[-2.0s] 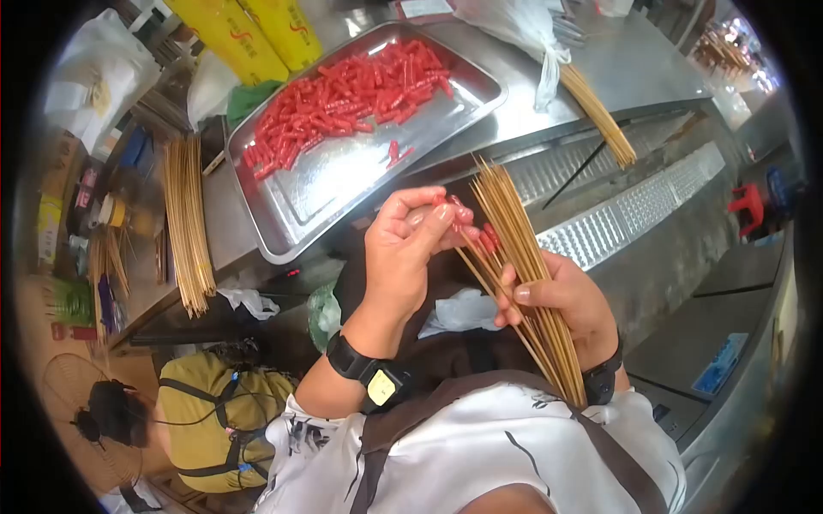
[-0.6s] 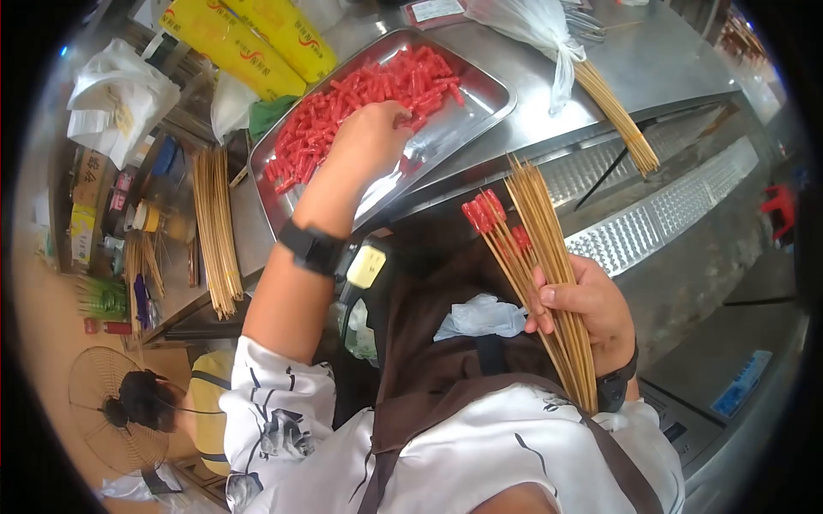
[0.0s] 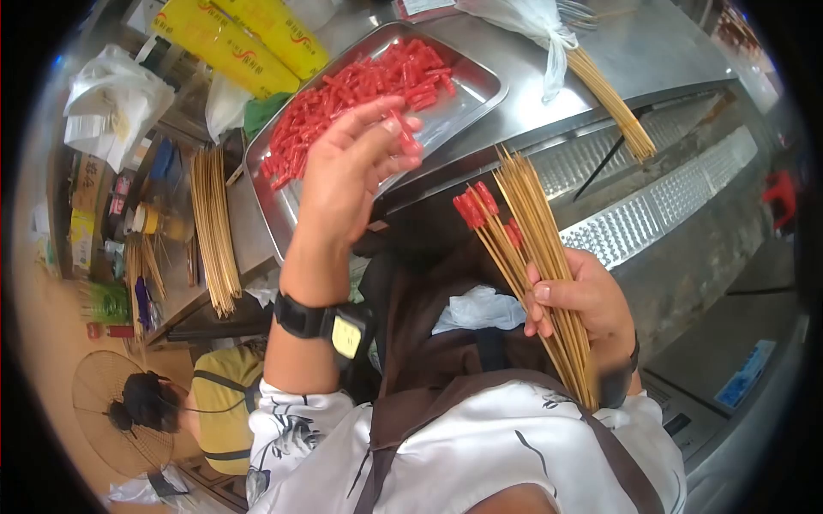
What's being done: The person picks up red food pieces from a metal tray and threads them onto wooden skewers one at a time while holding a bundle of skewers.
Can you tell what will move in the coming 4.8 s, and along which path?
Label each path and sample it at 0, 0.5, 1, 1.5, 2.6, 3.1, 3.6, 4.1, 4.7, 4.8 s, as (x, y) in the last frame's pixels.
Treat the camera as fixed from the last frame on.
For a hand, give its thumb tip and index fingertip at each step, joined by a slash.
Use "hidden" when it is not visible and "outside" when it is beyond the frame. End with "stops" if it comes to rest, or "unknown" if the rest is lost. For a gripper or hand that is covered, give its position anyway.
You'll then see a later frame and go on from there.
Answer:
bundle of wooden skewers: (550, 276) (521, 306) (520, 296) (523, 288) (532, 292) (543, 271) (551, 267) (527, 308) (523, 300) (526, 298)
red sausage piece: (403, 130) (422, 202) (425, 205) (444, 214) hidden hidden hidden hidden hidden hidden
red sausage piece: hidden hidden hidden hidden hidden hidden hidden (415, 193) (422, 204) (428, 210)
left hand: (395, 124)/(401, 103) (403, 196)/(413, 173) (416, 206)/(414, 177) (440, 217)/(439, 188) (467, 211)/(460, 192) (375, 155)/(378, 140) (367, 134)/(365, 125) (402, 192)/(412, 174) (417, 208)/(413, 179) (420, 213)/(417, 182)
right hand: (536, 285)/(532, 281) (504, 317)/(503, 316) (506, 308)/(503, 307) (510, 299)/(504, 292) (518, 317)/(497, 294) (532, 282)/(527, 273) (541, 278)/(534, 274) (510, 319)/(510, 318) (509, 308)/(506, 307) (510, 307)/(507, 306)

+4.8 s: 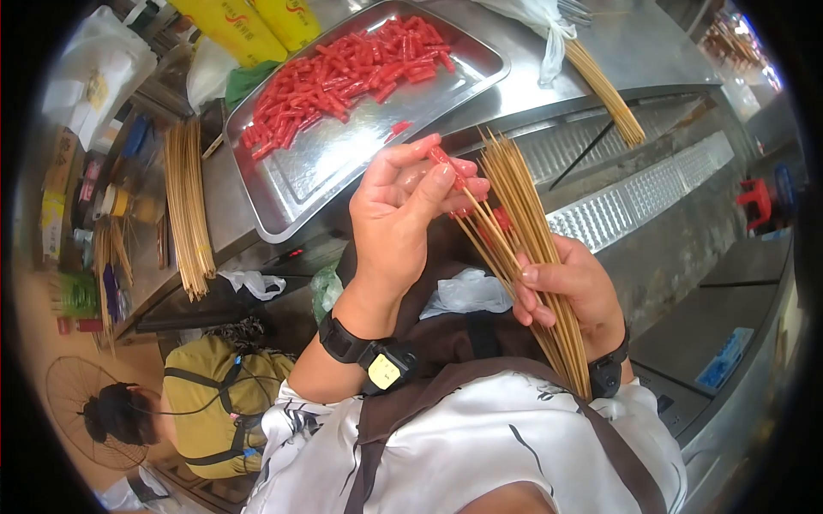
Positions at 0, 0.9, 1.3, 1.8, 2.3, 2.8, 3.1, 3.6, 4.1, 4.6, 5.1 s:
bundle of wooden skewers: (543, 262) (546, 264) (544, 268) (547, 249) (560, 231) (553, 256) (547, 272) (541, 266) (543, 254) (538, 255) (543, 271)
red sausage piece: (446, 167) (459, 189) hidden hidden hidden hidden hidden hidden hidden hidden hidden
red sausage piece: hidden hidden hidden hidden hidden (371, 112) (437, 157) (431, 163) (449, 171) (456, 181) (459, 195)
left hand: (440, 169)/(434, 139) (457, 189)/(452, 169) (475, 184)/(460, 155) (446, 156)/(445, 148) (324, 95)/(309, 88) (358, 103)/(360, 85) (422, 151)/(431, 128) (416, 157)/(423, 134) (445, 175)/(442, 146) (443, 180)/(446, 163) (451, 189)/(453, 170)
right hand: (528, 271)/(523, 272) (532, 287)/(512, 260) (530, 295)/(506, 273) (533, 267)/(525, 253) (552, 242)/(545, 237) (542, 270)/(537, 270) (529, 285)/(526, 287) (525, 280)/(522, 280) (530, 266)/(525, 267) (527, 269)/(515, 258) (523, 298)/(511, 283)

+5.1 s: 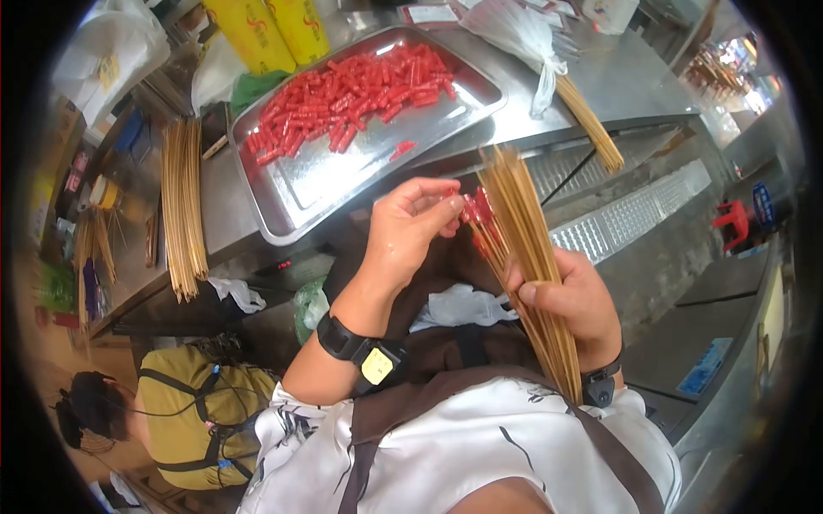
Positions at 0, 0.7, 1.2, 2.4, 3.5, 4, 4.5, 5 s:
bundle of wooden skewers: (540, 271) (559, 281) (578, 316) (621, 317) (546, 274) (563, 321) (519, 284) (497, 284)
white plastic bag: (460, 308) (467, 303) (441, 281) (481, 279) (471, 278) (473, 278) (470, 256) (470, 256)
red sausage piece: (463, 207) (475, 213) (498, 240) (540, 208) (454, 207) (440, 229) (430, 237) hidden
left hand: (457, 200)/(458, 185) (451, 294)/(452, 289) (408, 221)/(421, 215) (443, 272)/(444, 265) (448, 275)/(453, 270) (475, 307)/(467, 238) (433, 293)/(421, 258) (466, 259)/(470, 260)
right hand: (523, 295)/(511, 283) (550, 294)/(537, 287) (571, 331)/(557, 321) (610, 328)/(598, 318) (537, 286)/(524, 281) (557, 339)/(537, 325) (504, 282)/(495, 280) (485, 294)/(477, 295)

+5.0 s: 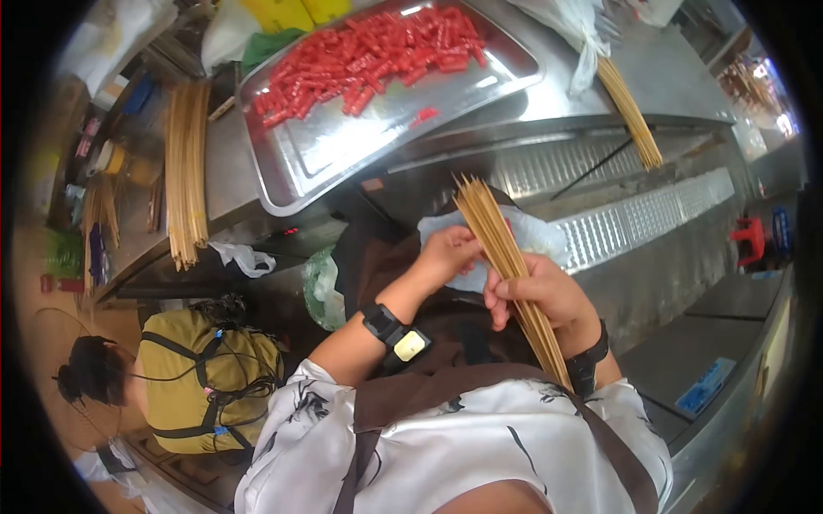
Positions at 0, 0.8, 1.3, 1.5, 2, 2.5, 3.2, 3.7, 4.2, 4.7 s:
red sausage piece: hidden hidden (438, 188) (437, 194) (434, 190) (428, 193) (448, 211) (464, 232) hidden hidden
left hand: (483, 242)/(487, 243) (363, 106)/(358, 92) (433, 187)/(433, 158) (428, 190)/(434, 174) (425, 187)/(430, 171) (420, 191)/(422, 171) (444, 214)/(443, 189) (462, 228)/(462, 217) (451, 226)/(445, 213) (353, 108)/(360, 97)
right hand: (501, 288)/(492, 288) (513, 279)/(491, 258) (511, 279)/(494, 261) (505, 285)/(494, 272) (501, 284)/(497, 280) (498, 281)/(495, 279) (500, 278)/(498, 273) (506, 276)/(497, 266) (498, 279)/(484, 263) (511, 276)/(501, 265)

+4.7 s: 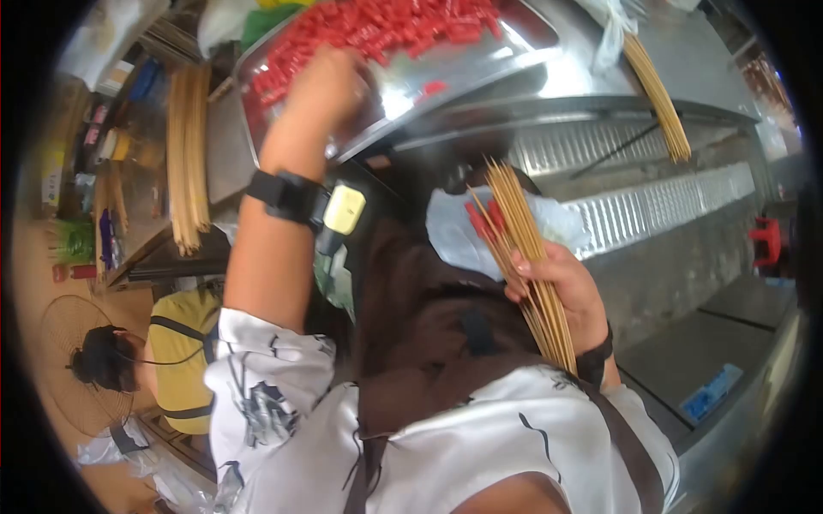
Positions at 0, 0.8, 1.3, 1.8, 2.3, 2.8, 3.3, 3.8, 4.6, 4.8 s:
bundle of wooden skewers: (535, 263) (523, 274) (520, 273) (517, 271) (516, 269) (514, 266) (517, 266) (523, 265) (529, 258) (535, 252)
red sausage piece: hidden (440, 202) (448, 194) (445, 191) (443, 190) (453, 197) (459, 206) (470, 216) hidden hidden
left hand: (355, 82)/(363, 71) (432, 197)/(438, 181) (437, 188)/(445, 173) (435, 189)/(441, 172) (434, 189)/(440, 171) (442, 191)/(453, 177) (451, 204)/(459, 186) (456, 209)/(463, 197) (309, 39)/(289, 17) (334, 38)/(306, 35)
right hand: (523, 270)/(513, 257) (509, 271)/(504, 267) (502, 271)/(497, 266) (501, 270)/(495, 265) (498, 269)/(495, 264) (500, 269)/(496, 262) (501, 266)/(496, 259) (508, 269)/(499, 248) (519, 262)/(505, 244) (524, 257)/(512, 239)

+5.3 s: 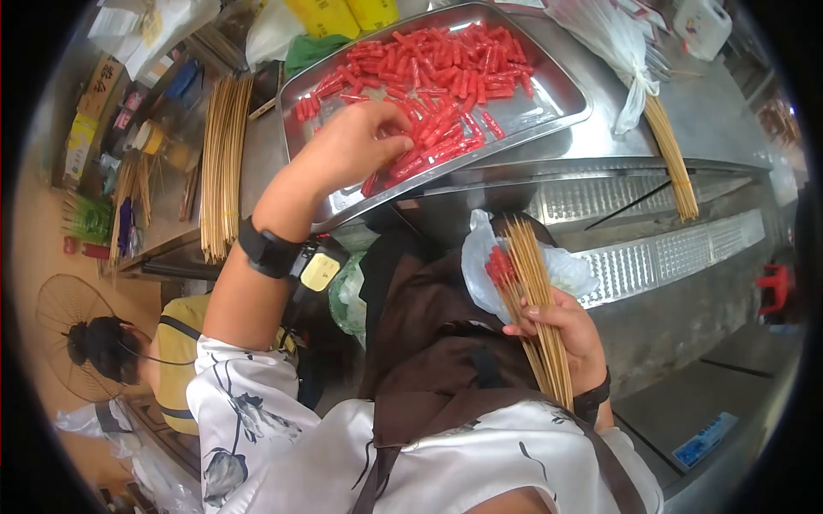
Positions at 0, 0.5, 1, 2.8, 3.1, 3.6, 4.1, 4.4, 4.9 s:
red sausage piece: hidden hidden (457, 232) (480, 251) (482, 256) (484, 264) (496, 265) hidden hidden
left hand: (403, 137)/(398, 128) (409, 121)/(406, 109) (449, 228)/(457, 192) (469, 240)/(472, 231) (471, 248)/(475, 237) (474, 252)/(479, 244) (499, 256)/(500, 252) (496, 242)/(496, 231) (494, 248)/(491, 240)
right hand: (531, 313)/(519, 290) (527, 313)/(517, 297) (527, 311)/(513, 298) (519, 308)/(513, 303) (519, 310)/(513, 304) (517, 312)/(510, 303) (521, 321)/(513, 306) (525, 315)/(514, 300) (526, 310)/(520, 300)

